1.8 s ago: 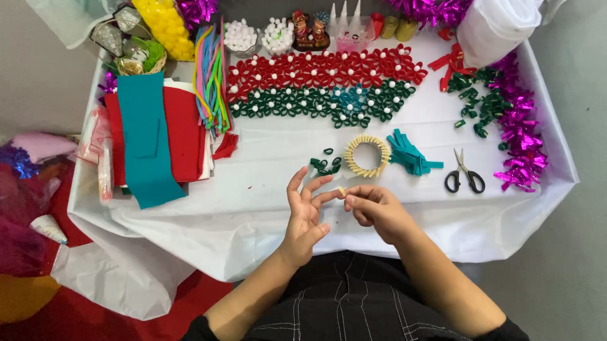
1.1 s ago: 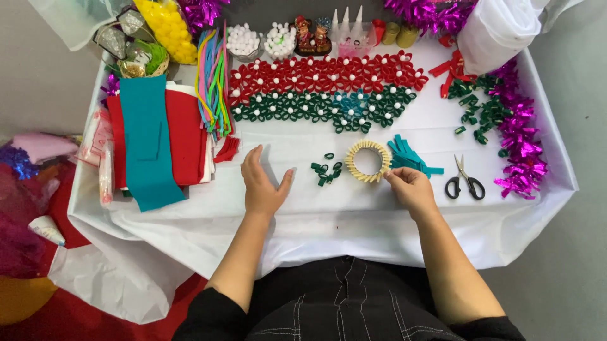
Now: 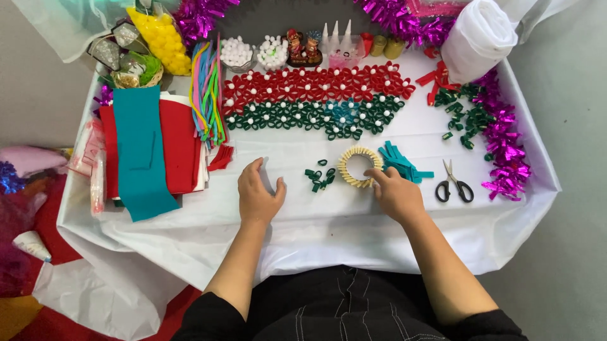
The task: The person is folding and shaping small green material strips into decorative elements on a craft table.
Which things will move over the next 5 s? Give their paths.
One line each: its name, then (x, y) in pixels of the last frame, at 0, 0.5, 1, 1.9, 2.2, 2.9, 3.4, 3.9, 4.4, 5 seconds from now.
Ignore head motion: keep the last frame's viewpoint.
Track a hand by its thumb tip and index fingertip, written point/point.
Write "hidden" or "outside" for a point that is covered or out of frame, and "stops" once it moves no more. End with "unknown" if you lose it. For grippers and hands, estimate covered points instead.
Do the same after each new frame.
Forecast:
small green ribbon loop: (322, 162) (322, 162) (322, 162) (312, 195) (307, 209) (267, 209) (258, 181) (257, 179) (259, 174) (323, 214)
left hand: (279, 180)/(262, 161) (280, 180)/(264, 163) (278, 180)/(269, 166) (268, 283)/(275, 281) (283, 248)/(281, 228) (265, 215)/(265, 206) (256, 183)/(257, 181) (254, 183)/(255, 180) (260, 182)/(257, 176) (323, 219)/(323, 207)
right hand: (377, 187)/(369, 175) (374, 189)/(366, 180) (369, 186)/(361, 173) (327, 153)/(317, 151) (310, 211)/(313, 207) (365, 182)/(366, 179) (379, 186)/(382, 187) (375, 186)/(375, 189) (372, 185)/(371, 186) (336, 223)/(344, 224)

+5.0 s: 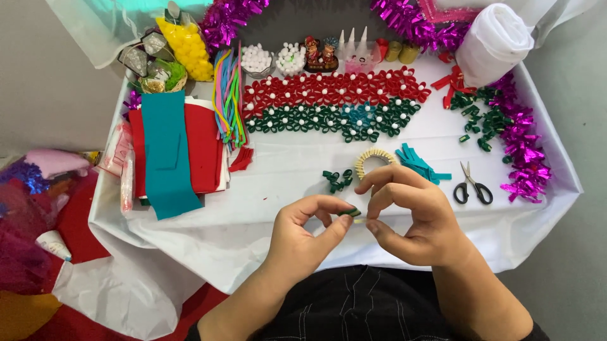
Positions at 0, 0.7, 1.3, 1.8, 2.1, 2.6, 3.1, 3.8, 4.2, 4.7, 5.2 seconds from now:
small green ribbon loop: (351, 213) (354, 220) (348, 218) (322, 208) (314, 204) (313, 202) (314, 201) (326, 201) (342, 201) (339, 216) (346, 227)
small green ribbon loop: (347, 173) (347, 173) (347, 173) (347, 173) (347, 173) (344, 173) (347, 166) (361, 186) (374, 197) (370, 211) (366, 228)
small cream tape piece: (359, 221) (361, 224) (360, 218) (334, 208) (324, 203) (322, 201) (322, 199) (334, 200) (357, 199) (351, 213) (358, 224)
left hand: (351, 218)/(351, 206) (354, 226)/(356, 218) (351, 222)/(352, 219) (327, 209)/(326, 207) (317, 206)/(316, 204) (316, 205)/(315, 202) (316, 204)/(315, 201) (328, 206)/(328, 200) (350, 203)/(346, 202) (351, 218)/(342, 215) (356, 229)/(348, 226)
right hand: (367, 220)/(374, 221) (364, 225)/(374, 227) (361, 224)/(370, 213) (365, 174)/(365, 169) (349, 190)/(348, 183) (341, 195)/(340, 184) (348, 174)/(349, 164) (368, 191)/(369, 174) (377, 201)/(404, 185) (371, 216)/(368, 206) (361, 228)/(368, 231)

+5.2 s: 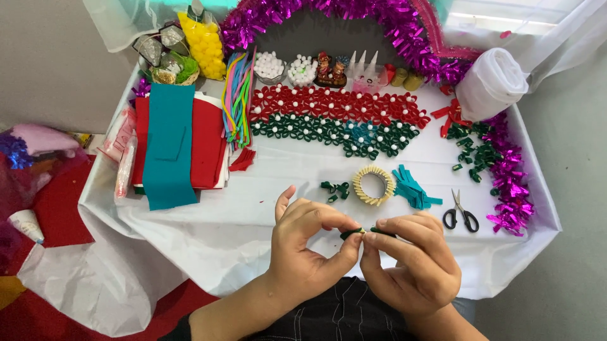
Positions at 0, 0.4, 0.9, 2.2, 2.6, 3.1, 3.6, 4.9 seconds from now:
small green ribbon loop: (350, 233) (353, 239) (353, 240) (363, 241) (365, 244) (363, 243) (357, 247) (367, 242)
small green ribbon loop: (381, 231) (378, 242) (371, 250) (371, 266) (368, 264) (365, 260) (362, 258) (407, 248)
left hand: (359, 236)/(352, 232) (359, 246)/(356, 238) (355, 244)/(359, 238) (358, 242)/(359, 242) (359, 244)/(359, 245) (356, 243)/(360, 243) (352, 255)/(357, 245) (365, 248)/(361, 237)
right hand: (364, 236)/(372, 239) (364, 240)/(370, 242) (367, 245)/(372, 246) (364, 252)/(404, 297) (363, 252)/(399, 296) (362, 252)/(390, 288) (361, 256)/(377, 282) (373, 254)/(420, 242)

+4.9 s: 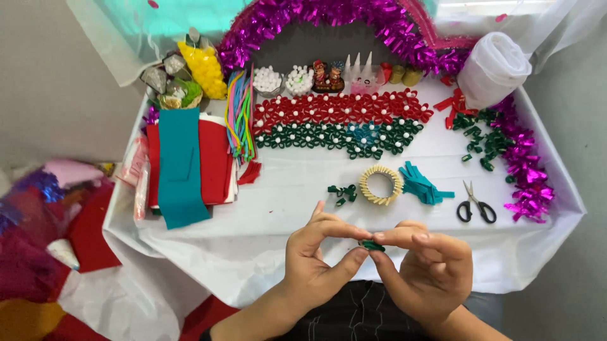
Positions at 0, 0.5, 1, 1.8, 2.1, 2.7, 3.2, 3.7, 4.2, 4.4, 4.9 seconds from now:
small green ribbon loop: (368, 243) (358, 238) (359, 235) (355, 242) (355, 243) (307, 185) (301, 188) (303, 188) (303, 189) (300, 185) (350, 196)
small green ribbon loop: (375, 246) (364, 240) (364, 238) (357, 243) (358, 244) (309, 186) (303, 188) (305, 188) (305, 189) (302, 186) (353, 198)
small cream tape piece: hidden hidden hidden hidden hidden hidden hidden hidden hidden (398, 190) (383, 208)
left hand: (366, 250)/(361, 239) (353, 242)/(354, 235) (352, 240)/(355, 233) (362, 253)/(358, 236) (360, 253)/(355, 230) (304, 190)/(302, 185) (298, 192)/(296, 189) (299, 193)/(298, 190) (300, 194)/(298, 191) (296, 190)/(294, 185) (345, 203)/(346, 192)
right hand: (376, 255)/(418, 239) (360, 248)/(402, 228) (364, 246)/(395, 212) (365, 244)/(374, 212) (368, 241)/(377, 215) (414, 196)/(425, 192) (399, 194)/(399, 199) (402, 193)/(403, 198) (401, 196)/(400, 196) (403, 191)/(402, 192) (391, 213)/(384, 210)

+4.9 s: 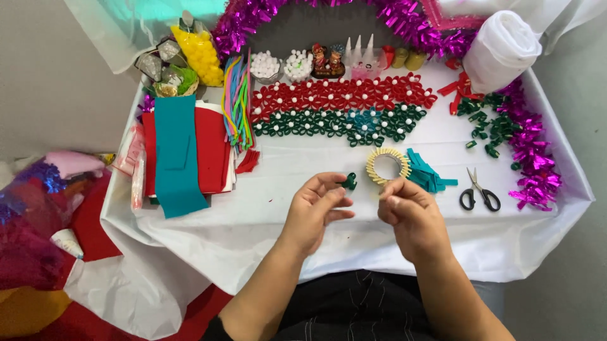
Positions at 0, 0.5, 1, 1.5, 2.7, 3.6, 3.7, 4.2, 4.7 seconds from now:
small green ribbon loop: (348, 184) (361, 193) (359, 199) (359, 202) (372, 217) (373, 219) (365, 220) (332, 200) (329, 199)
small green ribbon loop: (351, 186) (363, 195) (362, 201) (361, 203) (374, 217) (375, 220) (367, 221) (334, 201) (331, 200)
small cream tape piece: (382, 195) (367, 220) (372, 225) (375, 222) (366, 231) (358, 225) (357, 224) (326, 203) (323, 203)
left hand: (343, 191)/(344, 179) (362, 223)/(358, 192) (366, 230)/(359, 197) (355, 222)/(357, 199) (362, 233)/(364, 221) (358, 231)/(363, 220) (352, 229)/(357, 215) (323, 207)/(325, 194) (321, 206)/(323, 194)
right hand: (390, 200)/(383, 197) (374, 220)/(372, 221) (376, 221)/(367, 223) (377, 222)/(376, 224) (370, 231)/(374, 229) (366, 223)/(391, 220) (363, 224)/(382, 211) (345, 195)/(341, 190) (346, 197)/(346, 194)

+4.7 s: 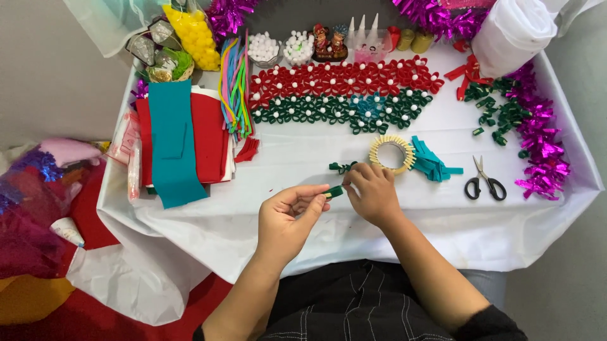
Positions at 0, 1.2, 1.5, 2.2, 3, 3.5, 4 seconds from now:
small green ribbon loop: (334, 191) (352, 206) (354, 207) (366, 211) (382, 232) (376, 232) (370, 232)
small green ribbon loop: (336, 192) (354, 207) (356, 208) (368, 211) (384, 233) (378, 235) (372, 233)
small green ribbon loop: hidden (403, 232) (401, 233) (362, 224) (386, 238) (380, 243) (372, 238)
small cream tape piece: (327, 195) (344, 208) (346, 211) hidden hidden hidden hidden
left hand: (325, 198)/(327, 186) (341, 212)/(343, 199) (343, 215)/(345, 202) (353, 223)/(361, 213) (367, 242)/(375, 236) (367, 238)/(366, 227) (368, 242)/(367, 229)
right hand: (349, 188)/(350, 184) (399, 241)/(397, 219) (395, 240)/(398, 227) (366, 227)/(370, 220) (374, 246)/(387, 227) (373, 259)/(393, 223) (377, 239)/(380, 229)

